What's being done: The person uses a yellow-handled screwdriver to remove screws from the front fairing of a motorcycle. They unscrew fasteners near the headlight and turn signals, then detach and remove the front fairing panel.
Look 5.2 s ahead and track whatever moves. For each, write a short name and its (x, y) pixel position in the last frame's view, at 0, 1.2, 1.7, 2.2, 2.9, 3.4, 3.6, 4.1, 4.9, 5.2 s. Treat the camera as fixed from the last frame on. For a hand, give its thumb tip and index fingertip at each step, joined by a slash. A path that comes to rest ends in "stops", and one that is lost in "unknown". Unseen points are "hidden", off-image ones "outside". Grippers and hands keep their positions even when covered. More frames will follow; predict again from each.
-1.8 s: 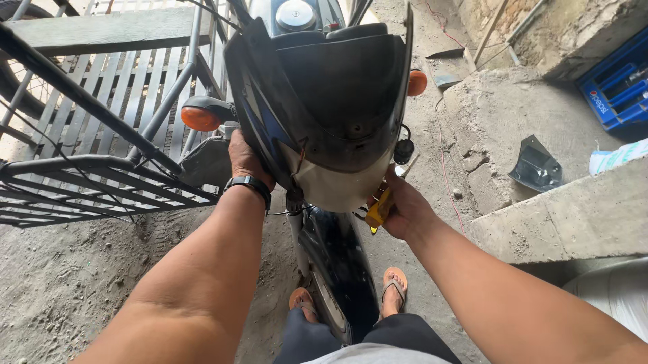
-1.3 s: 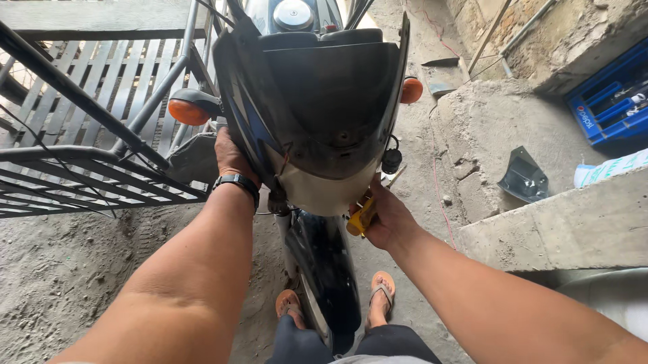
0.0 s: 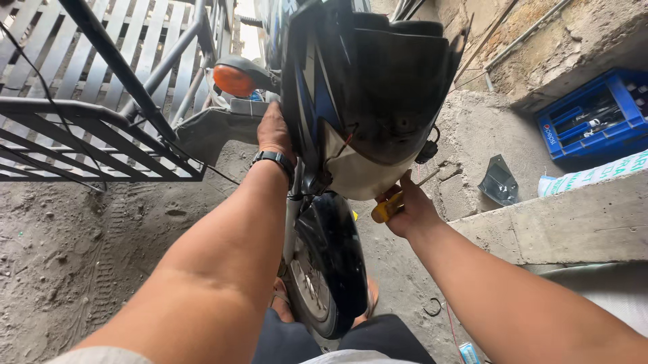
yellow-handled screwdriver: (393, 204) (365, 223) (364, 224) (310, 234) (291, 129) (271, 101) (260, 94) (255, 119) (206, 142) (221, 177)
black motorcycle front fairing with headlight: (364, 101) (358, 118) (371, 116) (350, 76) (350, 76) (350, 76) (350, 76) (350, 76) (357, 81) (375, 107)
left hand: (277, 100)/(294, 101) (300, 114)/(301, 115) (304, 115)/(307, 115) (284, 46)/(297, 49) (243, 46)/(253, 53) outside outside outside outside outside
right hand: (410, 170)/(394, 181) (391, 193)/(374, 189) (389, 203)/(374, 201) (331, 209)/(329, 216) (304, 92)/(312, 102) (289, 69)/(287, 80) (275, 60)/(274, 73) (276, 84)/(273, 98) (216, 118)/(223, 123) (223, 158)/(237, 153)

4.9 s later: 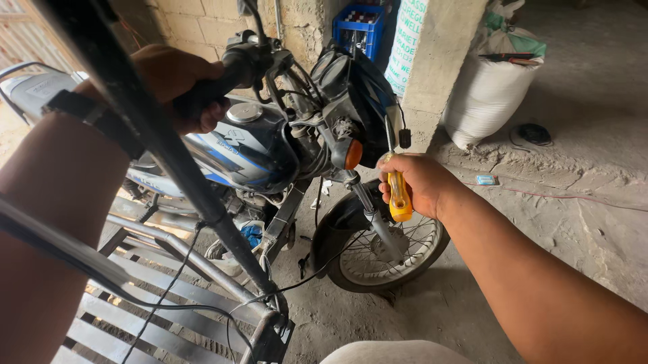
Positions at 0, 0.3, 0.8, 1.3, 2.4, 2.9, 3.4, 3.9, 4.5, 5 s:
yellow-handled screwdriver: (396, 182) (426, 177) (425, 120) (368, 76) (386, 81) (421, 146) (407, 159) (402, 153) (404, 155) (400, 159)
black motorcycle front fairing with headlight: (359, 99) (379, 97) (379, 97) (377, 102) (377, 98) (377, 100) (378, 106) (377, 115) (385, 109) (379, 111)
motorcycle handlebar with black grips: (243, 61) (256, 73) (256, 73) (256, 73) (256, 73) hidden hidden hidden hidden hidden
left hand: (213, 70)/(218, 88) (229, 106)/(239, 120) (344, 183)/(340, 186) (329, 158)/(328, 150) (341, 147)/(336, 149) (347, 153)/(348, 154) (349, 155)/(358, 154) (351, 159)/(362, 154) (357, 152)/(367, 147) (358, 150)/(371, 144)
right hand: (385, 166)/(384, 168) (418, 166)/(408, 166) (409, 120)/(417, 114) (358, 108)/(375, 74) (368, 106)/(382, 66) (406, 121)/(407, 126) (396, 128)/(396, 135) (393, 127)/(391, 131) (397, 123)/(388, 134) (395, 126)/(385, 139)

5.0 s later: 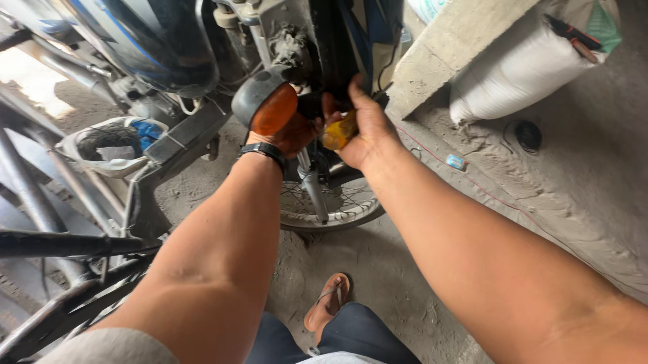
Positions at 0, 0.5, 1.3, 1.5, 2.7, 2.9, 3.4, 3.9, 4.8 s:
yellow-handled screwdriver: (342, 128) (343, 130) (345, 119) (346, 124) (387, 163) (403, 159) (385, 140) (387, 119) (388, 111)
black motorcycle front fairing with headlight: (354, 42) (354, 52) (349, 46) (349, 42) (397, 45) stops
left hand: (292, 82)/(316, 85) (274, 79)/(288, 77) (278, 84)/(288, 83) (278, 86)/(286, 84) (278, 83)/(294, 89) (290, 40)/(304, 70) (351, 58)/(323, 77) stops
right hand: (359, 77)/(340, 89) (360, 76)/(346, 83) (356, 67)/(347, 83) (357, 68)/(346, 82) (384, 133)/(384, 132) (395, 165)/(388, 149) (382, 131)/(367, 128) (380, 123)/(377, 104) (384, 103)/(379, 105)

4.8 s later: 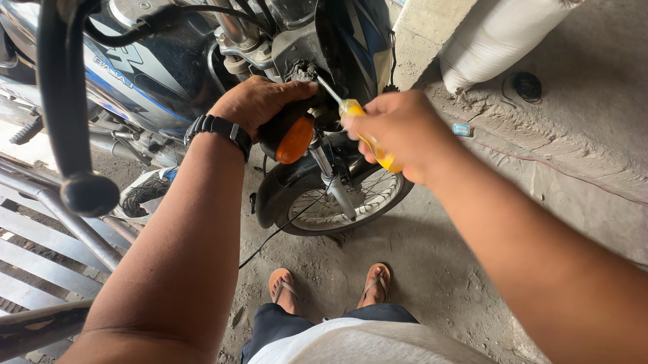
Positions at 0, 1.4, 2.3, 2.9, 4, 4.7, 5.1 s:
yellow-handled screwdriver: (357, 119) (353, 121) (360, 122) (348, 120) (340, 111) (340, 118) (352, 118)
right hand: (349, 117)/(350, 116) (356, 115)/(345, 133) (363, 121)/(355, 137) (339, 130)/(349, 146) (340, 131)/(343, 139) (344, 131)/(351, 131) (347, 113)/(329, 131)

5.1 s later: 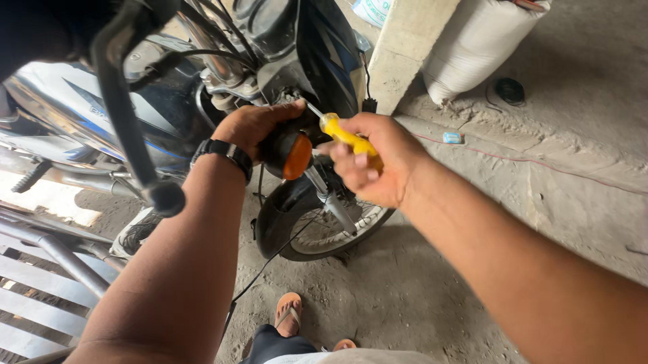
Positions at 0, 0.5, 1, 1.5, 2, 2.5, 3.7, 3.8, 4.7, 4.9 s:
yellow-handled screwdriver: (339, 131) (329, 130) (331, 129) (330, 135) (332, 137) (332, 142) (333, 137) (330, 136) (323, 127) (327, 131)
right hand: (334, 128)/(320, 145) (339, 118)/(324, 138) (337, 114)/(322, 131) (343, 128)/(320, 139) (335, 125)/(324, 135) (330, 140)/(325, 144) (336, 126)/(326, 137) (334, 124)/(321, 138) (319, 142)/(336, 146) (327, 115)/(324, 134)

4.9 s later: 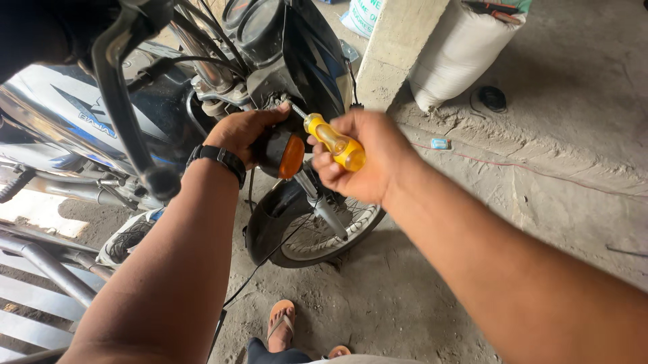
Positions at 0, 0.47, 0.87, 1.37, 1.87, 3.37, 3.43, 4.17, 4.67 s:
yellow-handled screwdriver: (326, 135) (321, 126) (321, 129) (321, 135) (348, 125) (353, 110) (353, 109) stops
black motorcycle front fairing with headlight: (317, 63) (317, 63) (317, 63) (317, 63) (317, 63) (371, 47) (372, 46) (364, 37) (361, 39)
left hand: (287, 103)/(287, 121) (288, 106)/(288, 122) (286, 105)/(287, 122) (292, 102)/(293, 119) (306, 110)/(292, 129) (320, 92)/(306, 95) (322, 93)/(307, 98) (317, 82)/(309, 87) (306, 81)/(297, 85)
right hand: (326, 120)/(323, 138) (330, 149)/(339, 149) (316, 132)/(322, 132) (316, 131)/(315, 136) (325, 132)/(332, 131) (327, 116)/(328, 121) (325, 114)/(327, 118) (321, 117)/(321, 121) (320, 111)/(321, 120)

